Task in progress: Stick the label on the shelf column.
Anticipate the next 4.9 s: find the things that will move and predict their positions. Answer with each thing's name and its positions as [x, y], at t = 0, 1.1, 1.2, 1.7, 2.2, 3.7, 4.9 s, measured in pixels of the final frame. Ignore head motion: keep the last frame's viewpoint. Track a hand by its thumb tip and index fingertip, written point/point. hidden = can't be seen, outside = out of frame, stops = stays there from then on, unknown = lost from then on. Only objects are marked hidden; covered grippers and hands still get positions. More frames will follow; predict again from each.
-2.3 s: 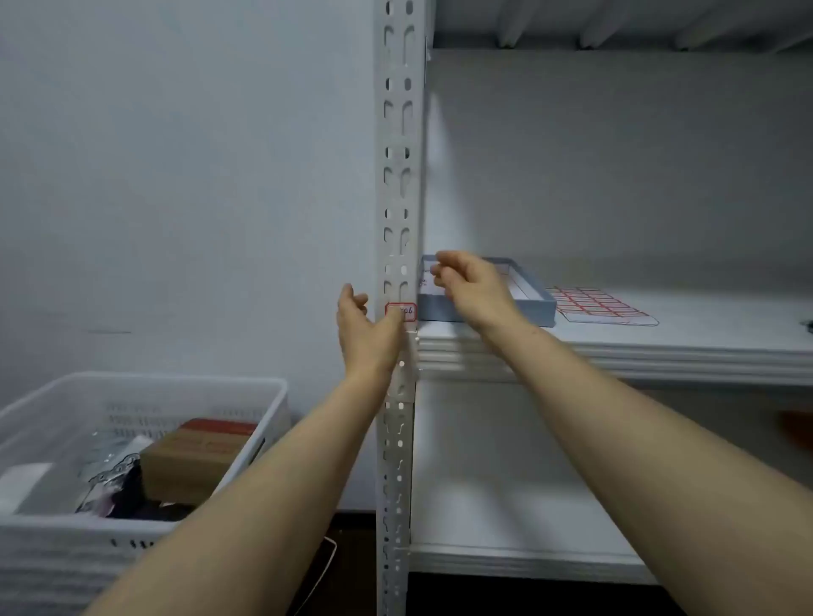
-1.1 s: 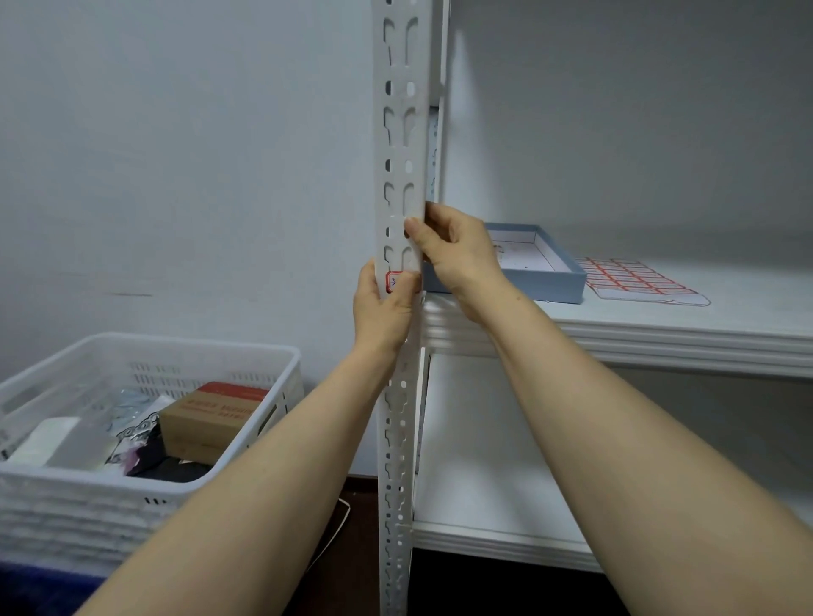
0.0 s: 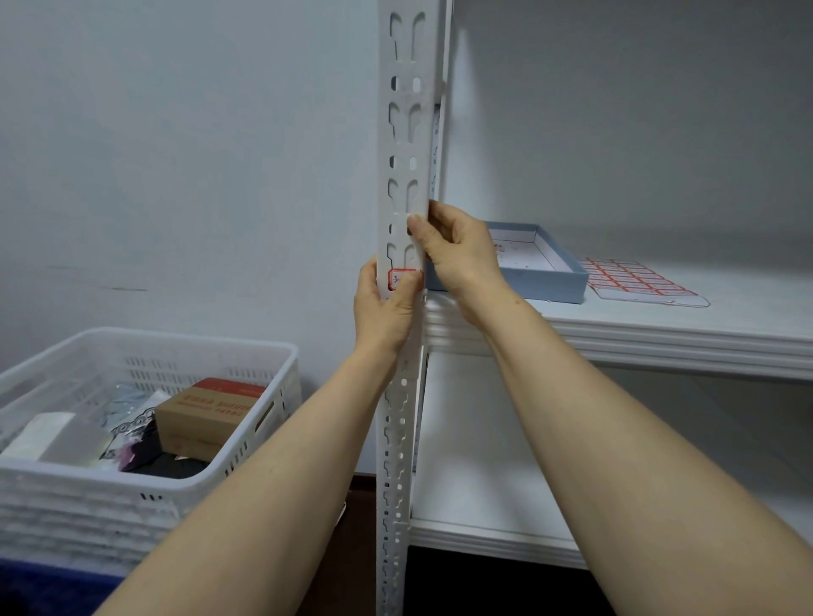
left hand: [413, 271]/[403, 256] [419, 272]/[402, 257] [419, 271]/[403, 255] [428, 275]/[408, 266] [400, 255]/[411, 267] [398, 207]/[410, 209] [396, 207]/[410, 212]
right hand: [413, 217]/[407, 206] [413, 218]/[407, 206] [413, 217]/[406, 205] [414, 218]/[408, 207] [435, 220]/[433, 209] [417, 266]/[422, 270] [419, 279]/[428, 283]

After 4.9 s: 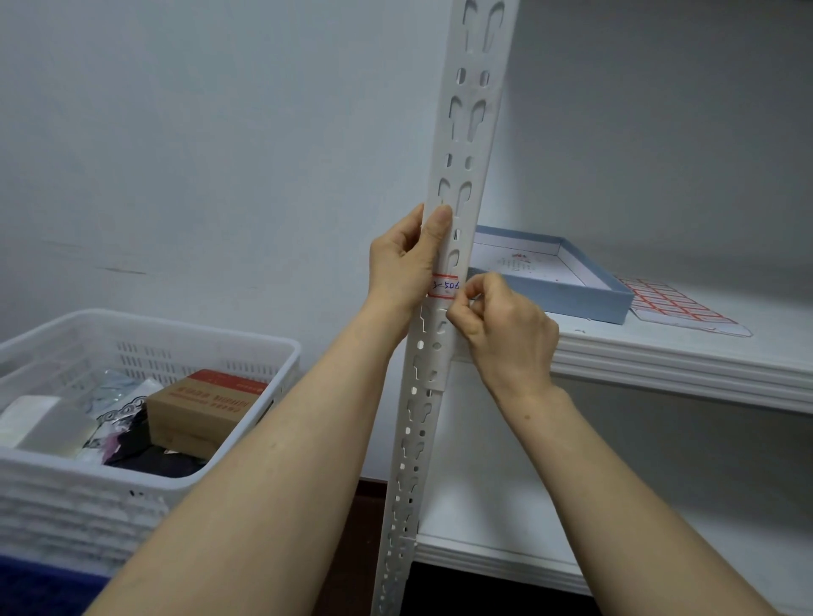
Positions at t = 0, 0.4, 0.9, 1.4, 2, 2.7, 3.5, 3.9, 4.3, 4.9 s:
left hand: [445, 209]/[459, 215] [440, 210]/[455, 228] [532, 223]/[540, 201] [549, 238]/[561, 229] [549, 241]/[555, 231] [550, 239]/[551, 210] [486, 284]/[412, 246] [464, 292]/[422, 263] [460, 291]/[419, 265] [468, 290]/[428, 270]
right hand: [463, 287]/[468, 292] [556, 236]/[532, 260] [566, 222]/[571, 240] [572, 228]/[579, 241] [560, 232]/[576, 250] [567, 267]/[565, 272] [483, 303]/[461, 273] stops

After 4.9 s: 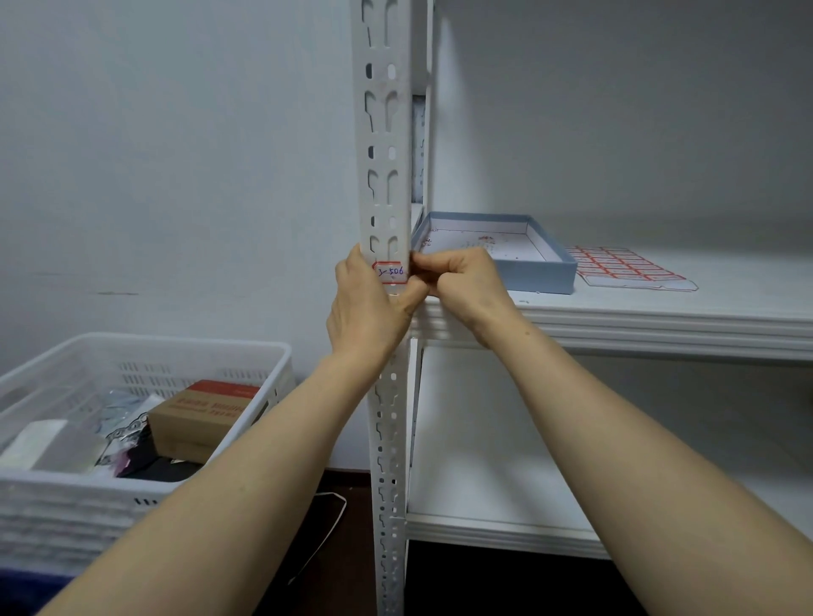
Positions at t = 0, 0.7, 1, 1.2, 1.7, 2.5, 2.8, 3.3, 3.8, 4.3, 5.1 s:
left hand: [413, 274]/[376, 259] [409, 277]/[369, 263] [408, 280]/[372, 263] [410, 278]/[375, 264] [398, 273]/[376, 265] [404, 274]/[373, 246] [400, 277]/[372, 244] [403, 269]/[372, 243] [398, 276]/[386, 255] [408, 274]/[385, 258] [402, 278]/[394, 261]

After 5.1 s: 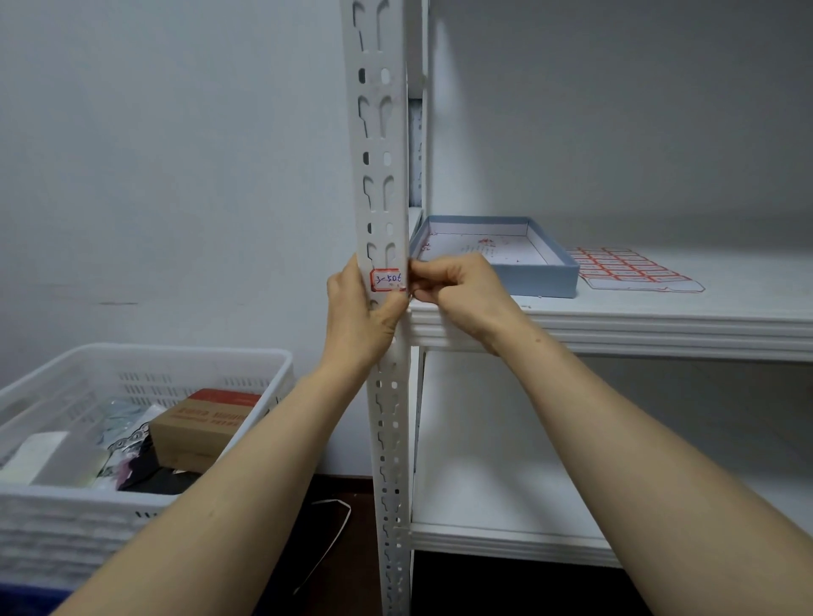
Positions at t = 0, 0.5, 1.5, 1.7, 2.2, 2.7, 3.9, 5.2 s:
left hand: [401, 285]/[392, 268] [402, 285]/[383, 262] [396, 289]/[393, 261] [390, 283]/[393, 262] [344, 261]/[321, 222] [473, 216]/[473, 185] [500, 169]/[506, 192] [354, 229]/[408, 253]
right hand: [424, 295]/[400, 266] [421, 295]/[397, 266] [394, 285]/[404, 283] [393, 283]/[409, 287] [403, 279]/[407, 278] [503, 232]/[519, 212] [498, 233]/[500, 230] [386, 252]/[383, 267]

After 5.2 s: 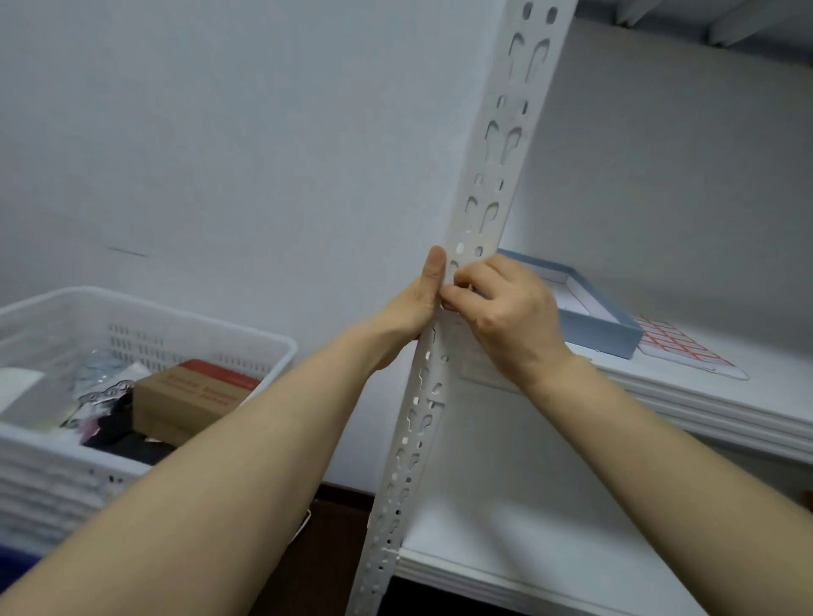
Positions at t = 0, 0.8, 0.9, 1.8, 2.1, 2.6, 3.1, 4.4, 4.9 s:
left hand: [443, 245]/[482, 280] [437, 248]/[471, 279] [437, 248]/[472, 278] [436, 248]/[475, 282] [436, 248]/[471, 285] [436, 248]/[478, 291] [437, 247]/[475, 286] stops
right hand: [468, 274]/[461, 288] [463, 285]/[454, 291] [464, 283]/[458, 293] [456, 298]/[454, 291] [467, 296]/[459, 300] [464, 282]/[458, 296] [472, 289]/[456, 292] [469, 297]/[473, 296] [464, 286]/[472, 289]

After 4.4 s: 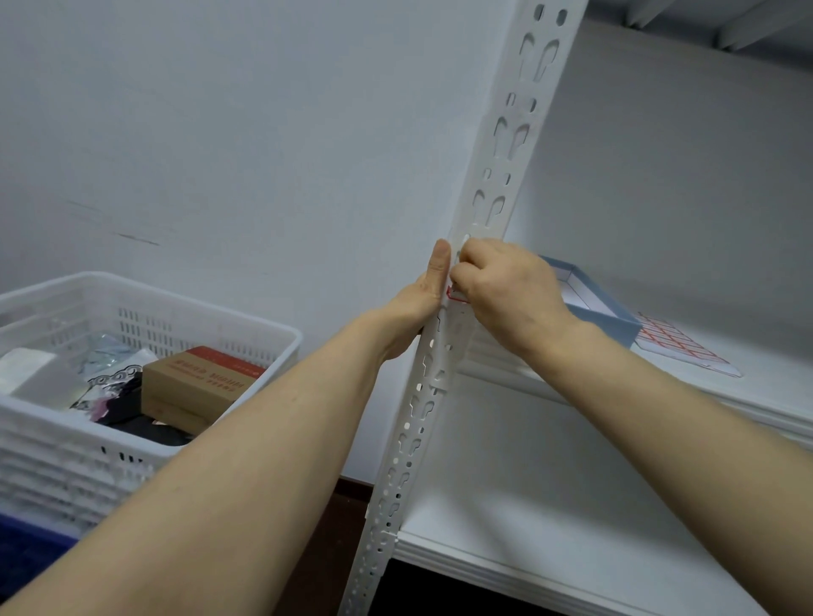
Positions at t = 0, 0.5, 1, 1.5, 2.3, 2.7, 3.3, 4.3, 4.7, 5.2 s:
left hand: [443, 239]/[475, 283] [443, 238]/[475, 279] [447, 239]/[473, 288] [432, 265]/[463, 301] [433, 266]/[462, 301] [435, 266]/[459, 300] [439, 269]/[461, 302] [585, 250]/[586, 230] [591, 249]/[595, 235] [609, 234]/[608, 235]
right hand: [474, 288]/[478, 286] [469, 275]/[477, 278] [480, 285]/[468, 285] [464, 275]/[467, 281] [462, 269]/[465, 281] [466, 280]/[471, 273] [473, 269]/[470, 289] [589, 215]/[599, 252] [605, 235]/[611, 246] [611, 246]/[612, 248]

